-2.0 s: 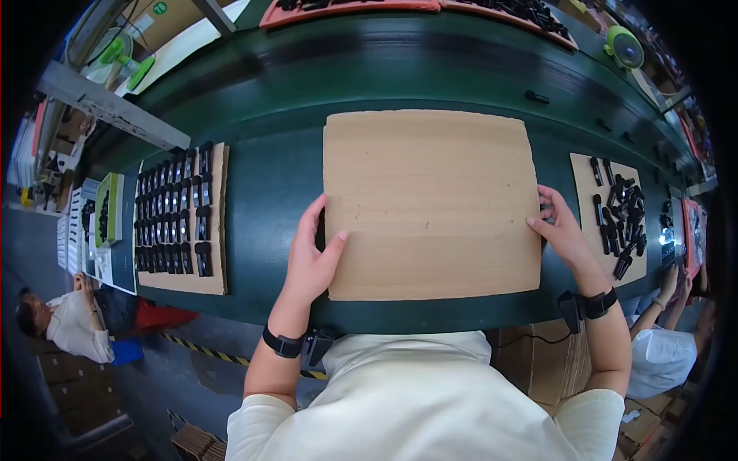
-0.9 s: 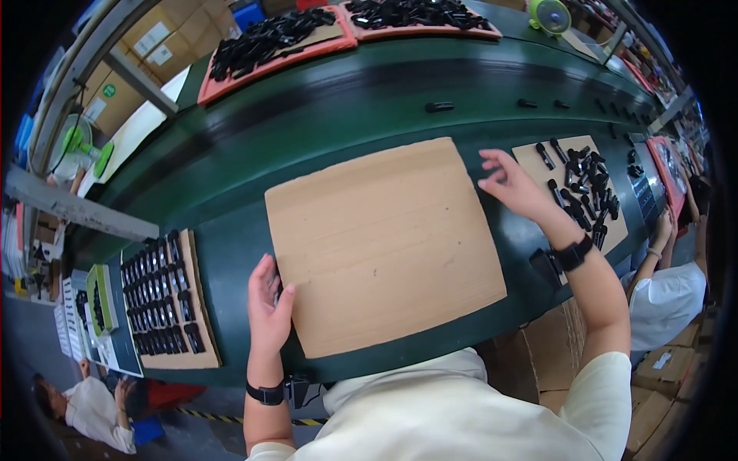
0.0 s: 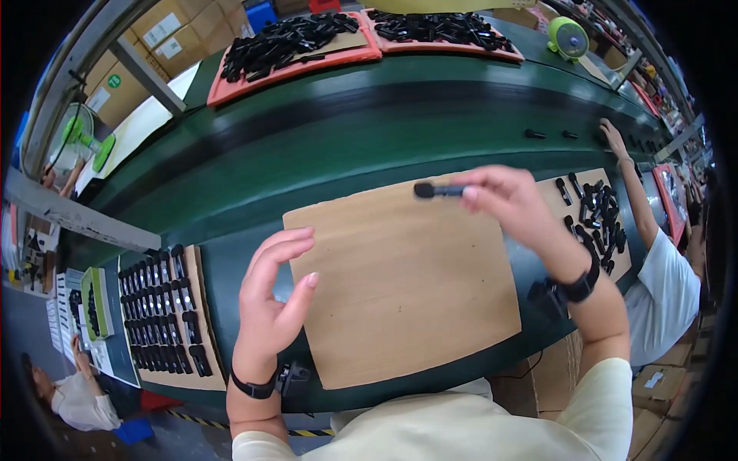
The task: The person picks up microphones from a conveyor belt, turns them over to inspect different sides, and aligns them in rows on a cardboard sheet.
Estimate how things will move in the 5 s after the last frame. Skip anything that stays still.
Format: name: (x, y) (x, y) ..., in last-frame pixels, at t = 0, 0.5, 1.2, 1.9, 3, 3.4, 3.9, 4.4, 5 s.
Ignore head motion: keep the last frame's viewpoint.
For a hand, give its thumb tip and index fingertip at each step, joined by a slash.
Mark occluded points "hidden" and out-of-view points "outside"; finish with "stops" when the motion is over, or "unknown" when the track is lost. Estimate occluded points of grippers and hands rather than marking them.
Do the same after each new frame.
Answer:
black clip-on microphone: (443, 190) (258, 305) (228, 313) (244, 327) (263, 274) (265, 271) (271, 260) (272, 250) (272, 250)
black clip-on microphone: (535, 134) (535, 134) (535, 134) (535, 134) (535, 134) (535, 134) (535, 134) (443, 146) (318, 255)
left hand: (309, 274)/(306, 241) (328, 288)/(321, 259) (328, 287)/(321, 262) (342, 288)/(345, 270) (392, 326)/(378, 303) (391, 328)/(377, 305) (391, 325)/(378, 303) (387, 327)/(377, 303) (337, 269)/(327, 242)
right hand: (465, 195)/(451, 184) (378, 270)/(358, 249) (372, 275)/(359, 251) (367, 264)/(354, 235) (322, 222)/(320, 213) (320, 220)/(321, 211) (323, 216)/(323, 205) (444, 146)/(436, 130) (369, 243)/(355, 225)

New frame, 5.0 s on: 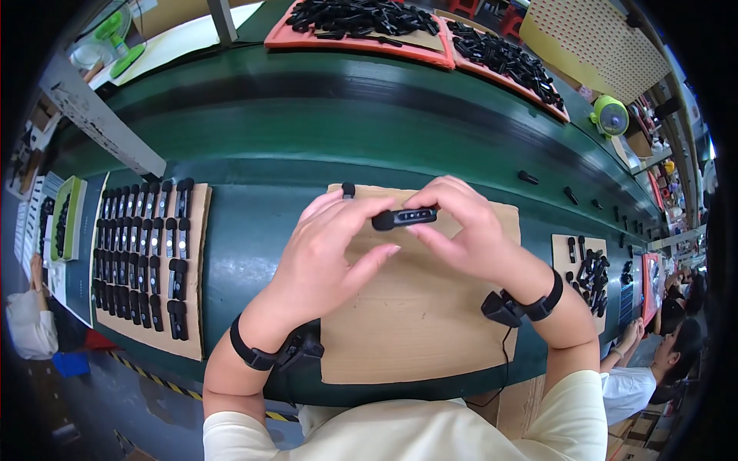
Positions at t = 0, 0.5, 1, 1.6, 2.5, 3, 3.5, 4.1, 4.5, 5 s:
black clip-on microphone: (348, 194) (348, 194) (348, 194) (348, 194) (348, 194) (313, 213) (316, 215) (332, 208) (344, 205) (343, 205)
black clip-on microphone: (405, 218) (397, 232) (395, 234) (374, 221) (370, 206) stops
left hand: (382, 244)/(387, 211) (377, 244)/(385, 219) (383, 244)/(383, 224) (388, 295)/(373, 282) (388, 296)/(372, 280) (322, 186)/(320, 180) (323, 204)/(309, 193) (336, 187)/(336, 182) (343, 189)/(345, 183) (343, 189)/(345, 180)
right hand: (416, 228)/(412, 206) (406, 240)/(409, 218) (407, 244)/(402, 219) (388, 245)/(378, 229) (388, 224)/(380, 203) (418, 171)/(414, 154) (374, 191)/(375, 180) (370, 187)/(374, 187) stops

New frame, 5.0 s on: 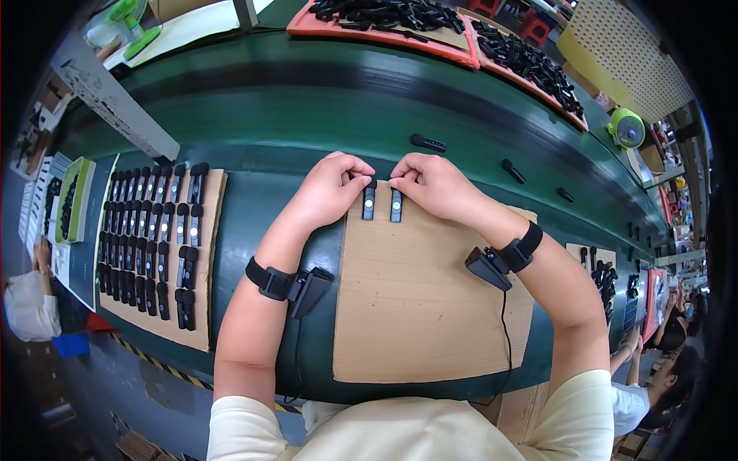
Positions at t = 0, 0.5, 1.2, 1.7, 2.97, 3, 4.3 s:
black clip-on microphone: (369, 198) (369, 197) (381, 181) stops
black clip-on microphone: (397, 201) (398, 200) (410, 185) stops
black clip-on microphone: (428, 143) (428, 143) (392, 132) (359, 129) (490, 350) stops
black clip-on microphone: (513, 172) (513, 172) (484, 158) (503, 184) (546, 343) (546, 343) (530, 349)
left hand: (365, 181)/(368, 173) (370, 180)/(365, 173) (374, 133)/(373, 122) (344, 145)/(339, 130) (413, 351)/(417, 331) (413, 351)/(417, 331) (434, 348)/(451, 333)
right hand: (396, 183)/(400, 181) (398, 181)/(403, 181) (483, 150)/(488, 148) (483, 198)/(488, 184) (466, 351)/(480, 332) stops

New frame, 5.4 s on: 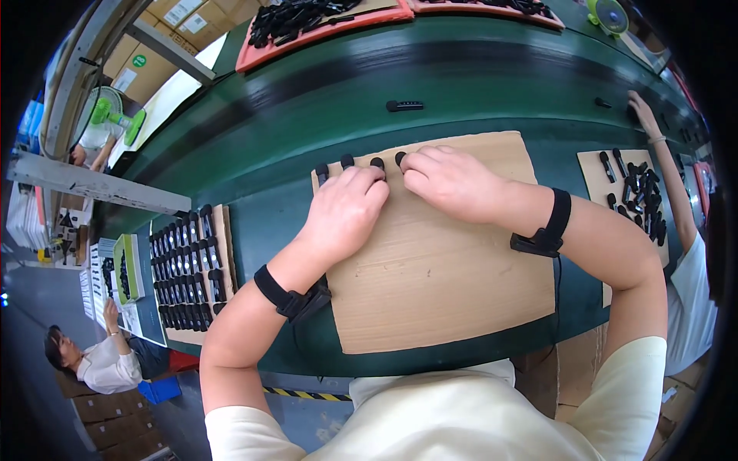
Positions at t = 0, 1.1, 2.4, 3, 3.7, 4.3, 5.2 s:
black clip-on microphone: (405, 105) (405, 105) (405, 105) (301, 141) (305, 279) (387, 319) (393, 316)
black clip-on microphone: (602, 103) (602, 103) (602, 103) (558, 103) (537, 267) (461, 314) (466, 312)
left hand: (381, 200)/(380, 191) (377, 193)/(375, 170) (345, 178)/(338, 145) (298, 149)/(293, 132) (313, 290)/(297, 268) (391, 328)/(382, 307) (398, 323)/(396, 302)
right hand: (421, 188)/(414, 179) (419, 188)/(402, 155) (458, 155)/(442, 112) (563, 110)/(560, 94) (530, 280)/(539, 254) (453, 321)/(457, 296) (459, 319)/(459, 301)

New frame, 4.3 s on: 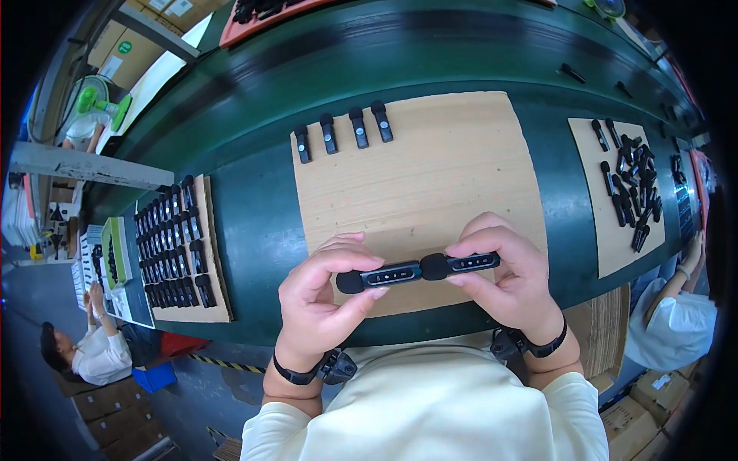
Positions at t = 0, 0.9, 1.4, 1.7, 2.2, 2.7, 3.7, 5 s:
black clip-on microphone: (378, 277) (385, 272) (398, 268) (402, 272) (414, 220) (410, 125) (400, 113) (405, 115)
black clip-on microphone: (460, 264) (467, 257) (452, 253) (424, 269) (459, 209) (432, 118) (428, 109) (428, 109)
black clip-on microphone: (572, 73) (572, 73) (572, 73) (572, 73) (572, 73) (572, 73) hidden (433, 241)
left hand: (382, 289)/(372, 265) (390, 283)/(387, 259) (391, 278)/(394, 258) (396, 277)/(394, 259) (405, 225)/(413, 192) (414, 155)/(415, 148) (418, 161)/(418, 154) (421, 270)/(416, 243)
right hand: (448, 280)/(453, 253) (455, 278)/(455, 257) (462, 274)/(453, 256) (435, 275)/(425, 262) (463, 220)/(449, 197) (444, 144)/(438, 133) (464, 97)/(460, 80) (450, 270)/(449, 236)

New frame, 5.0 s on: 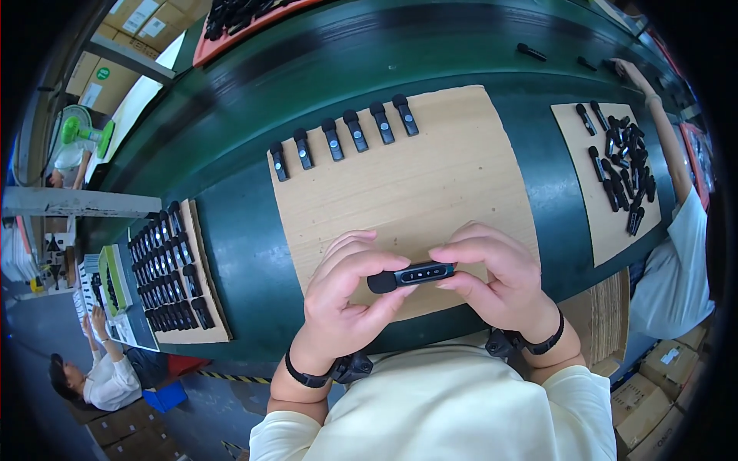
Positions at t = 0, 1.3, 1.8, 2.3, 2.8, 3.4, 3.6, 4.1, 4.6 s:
black clip-on microphone: (412, 275) (455, 158) (437, 125) (432, 111) stops
black clip-on microphone: (532, 52) (532, 52) (532, 52) (532, 52) (467, 65) (424, 279) (422, 287) (412, 292) (433, 277)
left hand: (410, 286)/(402, 261) (402, 281)/(395, 244) (395, 281)/(390, 247) (394, 287)/(386, 254) (386, 286)/(382, 257) (403, 294)/(401, 263) (408, 296)/(405, 270) (414, 298)/(406, 272) (418, 287)/(419, 259)
right hand: (439, 284)/(435, 253) (467, 173)/(457, 152) (455, 150)/(450, 138) (461, 90)/(456, 74) (488, 82)/(481, 69) (442, 291)/(440, 259) (438, 295)/(437, 266) (435, 294)/(433, 271) (437, 285)/(434, 267)

